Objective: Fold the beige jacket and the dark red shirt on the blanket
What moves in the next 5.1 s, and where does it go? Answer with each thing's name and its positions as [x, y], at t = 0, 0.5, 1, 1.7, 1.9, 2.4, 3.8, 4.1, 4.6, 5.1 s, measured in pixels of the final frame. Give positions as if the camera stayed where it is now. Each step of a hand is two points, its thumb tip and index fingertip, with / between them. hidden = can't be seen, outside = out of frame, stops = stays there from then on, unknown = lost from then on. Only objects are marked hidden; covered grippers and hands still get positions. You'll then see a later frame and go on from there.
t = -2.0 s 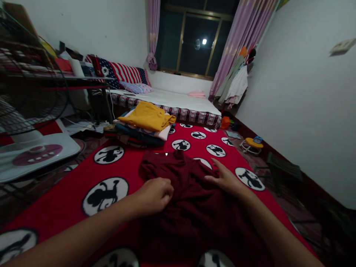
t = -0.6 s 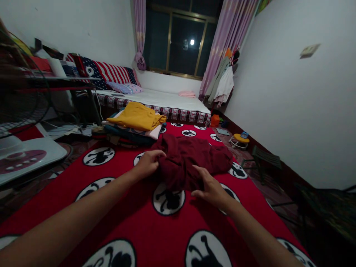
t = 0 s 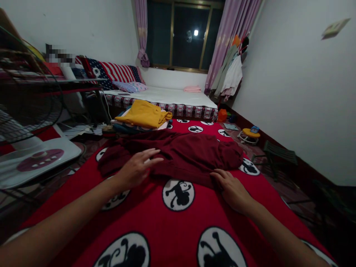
dark red long-sleeved shirt: [186, 157] [198, 150] [195, 196] [192, 199] [190, 201] [188, 203] [190, 162] [189, 162] [194, 158] [197, 175]
left hand: [145, 166]/[160, 159] [156, 158]/[160, 156] [163, 181]/[161, 182] [152, 150]/[151, 147] [161, 149]/[160, 147] [163, 169]/[171, 162] [146, 182]/[149, 178] [135, 184]/[146, 178] [130, 166]/[137, 162] [150, 179]/[155, 170]
right hand: [227, 189]/[210, 175] [244, 160]/[232, 156] [236, 197]/[229, 192] [247, 164]/[246, 159] [244, 158]/[239, 154] [224, 174]/[225, 174] [247, 208]/[236, 199] [239, 196]/[235, 195] [287, 181]/[278, 177] [280, 208]/[267, 208]

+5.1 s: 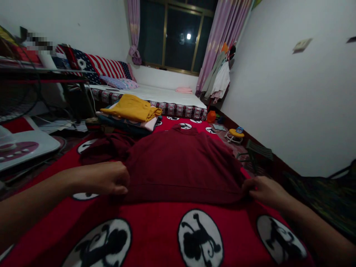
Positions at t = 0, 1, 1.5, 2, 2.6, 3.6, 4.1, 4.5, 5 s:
dark red long-sleeved shirt: [182, 166] [182, 168] [182, 168] [182, 168] [182, 168] [178, 163] [180, 161] [196, 160] [190, 165]
left hand: [135, 165]/[141, 159] [171, 146]/[169, 138] [170, 139]/[172, 137] [176, 139]/[175, 134] [178, 153]/[178, 146] [115, 143]/[108, 138] [117, 94]/[121, 90] [173, 153]/[180, 145] [139, 188]/[145, 179]
right hand: [252, 191]/[242, 192] [194, 147]/[194, 140] [199, 143]/[203, 138] [195, 140]/[200, 136] [184, 151]/[184, 143] [183, 154]/[183, 148] [182, 154]/[176, 152] [162, 177]/[161, 177] [175, 144]/[179, 140]

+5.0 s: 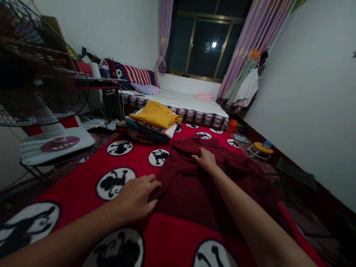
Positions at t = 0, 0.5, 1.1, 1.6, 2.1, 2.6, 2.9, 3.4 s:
dark red long-sleeved shirt: [209, 182] [220, 185] [224, 180] [218, 178] [217, 176] [219, 175] stops
left hand: [155, 199]/[161, 190] [202, 189]/[209, 191] [208, 188]/[207, 171] [209, 187]/[209, 173] [209, 185]/[209, 172] [210, 187]/[210, 173] [210, 188]/[210, 173] [210, 186]/[208, 171]
right hand: [194, 155]/[198, 151] [218, 141]/[219, 146] [190, 144]/[189, 141] [195, 135]/[198, 138] [190, 131]/[190, 132] [191, 135]/[191, 135] [194, 139]/[192, 132] [192, 136]/[193, 133]

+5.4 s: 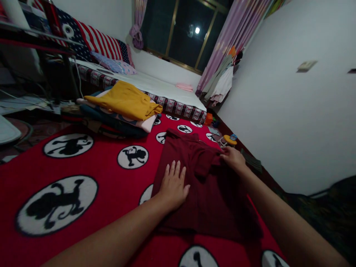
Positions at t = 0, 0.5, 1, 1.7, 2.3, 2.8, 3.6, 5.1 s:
right hand: [221, 154]/[221, 149] [230, 149]/[231, 152] unknown

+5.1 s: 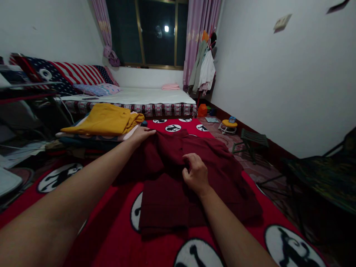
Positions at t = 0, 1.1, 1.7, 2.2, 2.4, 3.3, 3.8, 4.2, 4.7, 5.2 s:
dark red long-sleeved shirt: [195, 179] [189, 179] [193, 179] [196, 178] [197, 177] [190, 179] [194, 180] [182, 190] [195, 185] [192, 182]
left hand: [157, 131]/[155, 133] [102, 161]/[112, 158] [148, 170]/[155, 174] [181, 142]/[179, 139] [179, 140]/[179, 139] [152, 181]/[156, 176] [102, 168]/[97, 173] [156, 156]/[157, 152] [172, 187]/[172, 187] [166, 217]/[173, 212]
right hand: [187, 169]/[183, 159] [184, 172]/[176, 168] [187, 170]/[186, 169] [186, 174]/[183, 174] [186, 174]/[183, 174] [185, 164]/[182, 163] [162, 155]/[163, 154] [184, 139]/[171, 145] [179, 160]/[181, 157] [192, 184]/[193, 178]

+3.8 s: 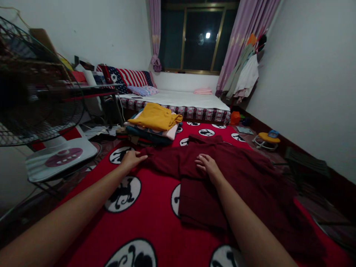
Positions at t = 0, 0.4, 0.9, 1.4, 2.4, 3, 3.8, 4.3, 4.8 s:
dark red long-sleeved shirt: [228, 189] [237, 192] [235, 194] [231, 190] hidden [238, 185] [235, 189] [229, 194] [227, 191]
left hand: [149, 156]/[144, 158] [215, 155]/[210, 152] [210, 188]/[209, 188] [202, 214]/[209, 212] [219, 184]/[218, 172] [226, 196]/[238, 197] [219, 146]/[213, 143] [211, 143]/[211, 143] [201, 143]/[202, 139]
right hand: [198, 156]/[198, 155] [223, 145]/[209, 149] [217, 165]/[217, 162] [230, 192]/[229, 186] unknown

